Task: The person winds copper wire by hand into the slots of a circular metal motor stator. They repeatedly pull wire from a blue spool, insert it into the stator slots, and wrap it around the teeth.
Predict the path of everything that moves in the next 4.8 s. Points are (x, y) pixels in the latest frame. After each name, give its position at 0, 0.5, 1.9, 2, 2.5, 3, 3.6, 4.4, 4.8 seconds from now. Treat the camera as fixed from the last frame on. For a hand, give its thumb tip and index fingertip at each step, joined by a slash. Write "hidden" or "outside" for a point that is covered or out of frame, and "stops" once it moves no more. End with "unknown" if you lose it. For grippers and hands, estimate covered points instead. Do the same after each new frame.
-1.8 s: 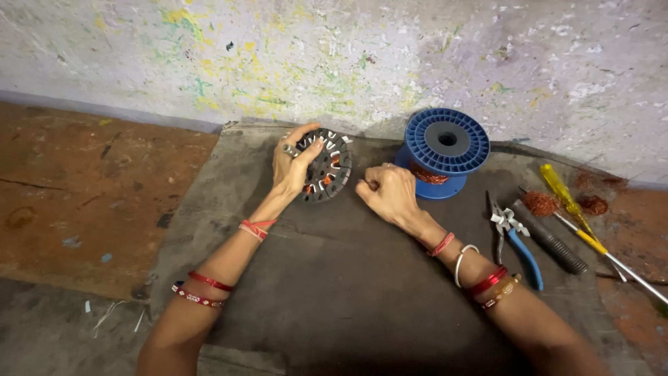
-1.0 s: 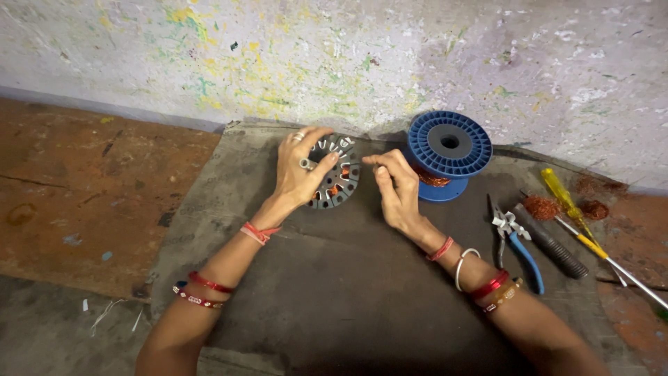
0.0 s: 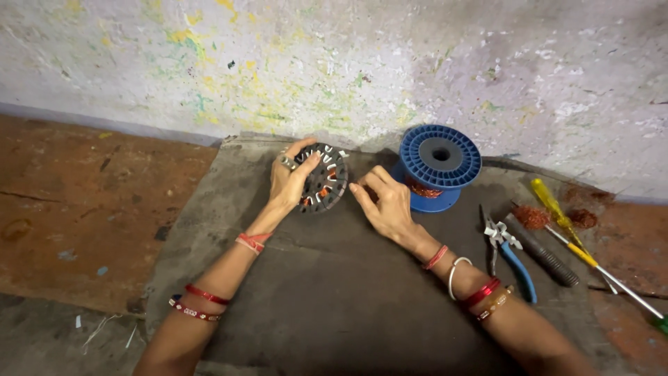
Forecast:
blue spool of copper wire: (436, 168) (436, 168) (436, 168) (436, 168) (436, 168) (427, 171) (431, 170) (441, 174) (453, 169)
thin copper wire strand: (349, 185) (328, 209) (389, 219) (391, 216) (388, 221) (389, 222) (397, 241) (396, 236) (401, 224)
left hand: (316, 156)/(313, 142) (301, 162)/(279, 124) (378, 223)/(392, 236) (381, 225)/(389, 236) (379, 215)/(386, 220) (384, 229)/(392, 232) (390, 248)/(396, 252) (386, 246)/(389, 243) (384, 237)/(388, 234)
right hand: (355, 186)/(363, 189) (334, 212)/(333, 203) (354, 273)/(349, 268) (358, 274)/(356, 269) (421, 235)/(403, 220) (383, 161)/(420, 149) (427, 181)/(428, 154) (419, 169)/(447, 145) (460, 181)/(438, 154)

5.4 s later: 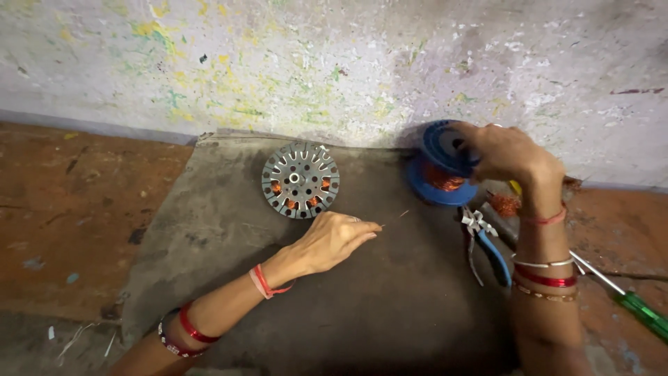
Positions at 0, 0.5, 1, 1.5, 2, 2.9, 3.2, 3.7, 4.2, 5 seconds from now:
thin copper wire strand: (392, 219) (386, 221) (386, 213) (388, 209) (383, 202) (339, 190) (340, 186) (340, 189) (355, 172) (337, 189)
left hand: (370, 237)/(375, 228) (370, 234)/(377, 222) (364, 229)/(378, 217) (352, 227)/(376, 218) (347, 230)/(374, 217) (320, 172)/(290, 130) (325, 181)/(302, 143) (311, 166)/(295, 141) stops
right hand: (463, 182)/(450, 127) (428, 171)/(431, 117) (402, 167)/(418, 124) (401, 160)/(424, 118) (410, 168)/(428, 131) (346, 193)/(340, 177) (347, 187)/(346, 181) (345, 193)/(345, 190) (373, 169)/(372, 166) (338, 197)/(337, 168)

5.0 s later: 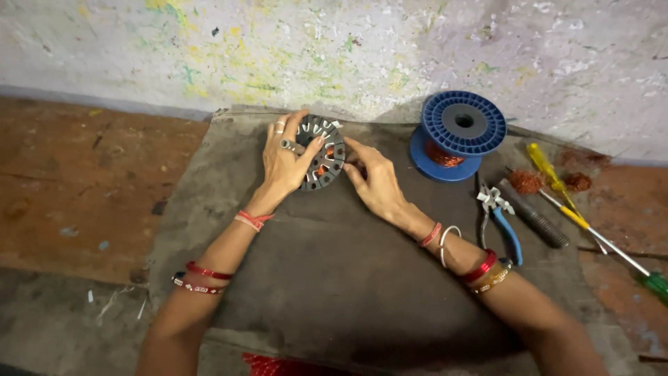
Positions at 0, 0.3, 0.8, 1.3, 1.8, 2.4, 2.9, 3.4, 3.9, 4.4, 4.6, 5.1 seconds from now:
thin copper wire strand: (345, 160) (344, 162) (355, 149) hidden hidden (356, 145) (366, 138) (355, 148) (344, 158) (369, 138) (374, 139) hidden
left hand: (319, 140)/(305, 113) (319, 140)/(304, 112) (316, 138)/(303, 112) (311, 134)/(300, 113) (318, 141)/(306, 114) (320, 142)/(308, 114) (309, 131)/(297, 112) (313, 134)/(300, 112) (313, 134)/(299, 112) (321, 142)/(310, 114) (312, 130)/(298, 111) (333, 162)/(320, 124)
right hand: (346, 167)/(346, 138) (347, 165)/(349, 163) (371, 146)/(373, 145) (369, 159)/(377, 122) (347, 166)/(345, 131) (366, 146)/(368, 144) (373, 139)/(375, 134) (347, 181)/(322, 157) (350, 162)/(351, 157) (379, 137)/(375, 143) (388, 134)/(381, 141) (336, 216)/(333, 210)

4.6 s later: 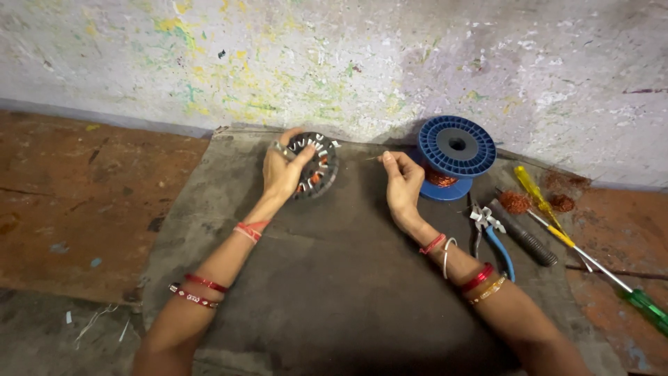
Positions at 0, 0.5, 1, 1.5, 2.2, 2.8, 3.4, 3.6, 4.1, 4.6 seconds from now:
thin copper wire strand: (373, 159) hidden hidden hidden (390, 216) (397, 217) (404, 207) (403, 211) (393, 194) (387, 181)
left hand: (313, 149)/(299, 131) (336, 181)/(325, 145) (388, 248)/(388, 224) (448, 227)/(431, 209) (387, 221)/(385, 230) (391, 219)/(390, 218) (389, 218)/(389, 215) (390, 220)/(390, 216) (377, 203)/(387, 192) (368, 197)/(379, 182)
right hand: (386, 154)/(380, 160) (337, 234)/(334, 228) (417, 125)/(443, 113) (409, 139)/(448, 118) (450, 175)/(449, 138) (446, 171)/(452, 126) (447, 174)/(440, 120) (413, 151)/(437, 106) (429, 180)/(443, 121) (453, 176)/(437, 122)

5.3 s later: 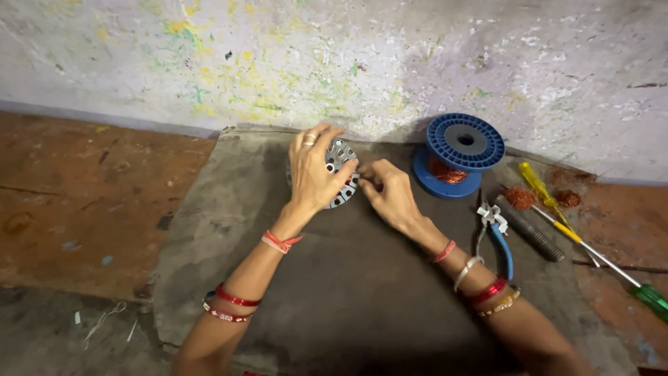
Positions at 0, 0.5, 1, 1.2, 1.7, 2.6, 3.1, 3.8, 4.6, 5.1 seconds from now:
round metal motor stator: (326, 172) (324, 176) (311, 168) (313, 169) (315, 171) (320, 175) (316, 169) (321, 173) stops
thin copper wire strand: (359, 175) (363, 177) (364, 169) (367, 169) (368, 169) (370, 169) (384, 161) (377, 166) (368, 170) (369, 168)
left hand: (354, 163)/(341, 129) (344, 162)/(334, 137) (309, 141)/(305, 133) (311, 142)/(306, 132) (313, 141)/(312, 137) (324, 145)/(321, 140) (308, 137)/(307, 137) (327, 148)/(320, 138) (334, 160)/(331, 145) (318, 145)/(322, 142)
right hand: (362, 182)/(364, 170) (370, 178)/(374, 176) (377, 170)/(380, 170) (381, 169)/(383, 169) (364, 203)/(343, 182) (380, 169)/(383, 168) (393, 162)/(394, 163) (363, 192)/(358, 163) (380, 167)/(382, 167) (386, 163)/(384, 164)

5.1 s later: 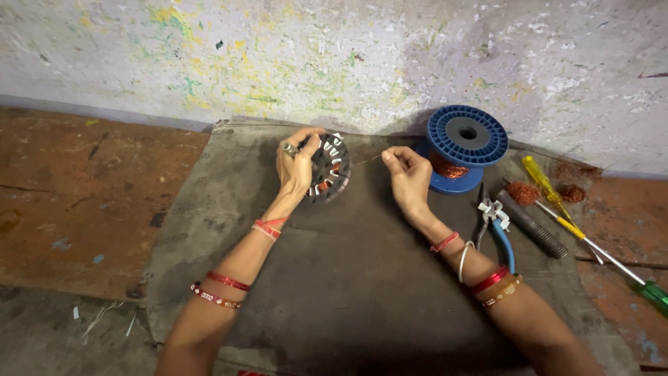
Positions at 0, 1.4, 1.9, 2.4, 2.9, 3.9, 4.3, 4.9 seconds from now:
thin copper wire strand: (368, 159) hidden (356, 169) (373, 156) (378, 154) hidden hidden (359, 164)
left hand: (316, 136)/(320, 133) (316, 132)/(318, 132) (315, 132)/(317, 133) (335, 146)/(333, 142) (310, 128)/(318, 133) (319, 137)/(314, 128) (324, 142)/(318, 131) (331, 147)/(326, 136)
right hand: (385, 154)/(383, 155) (364, 177)/(359, 150) (363, 171)/(364, 168) (384, 154)/(381, 156) (394, 150)/(388, 153) (364, 182)/(362, 162) (363, 180)/(354, 148) (366, 165)/(369, 162)

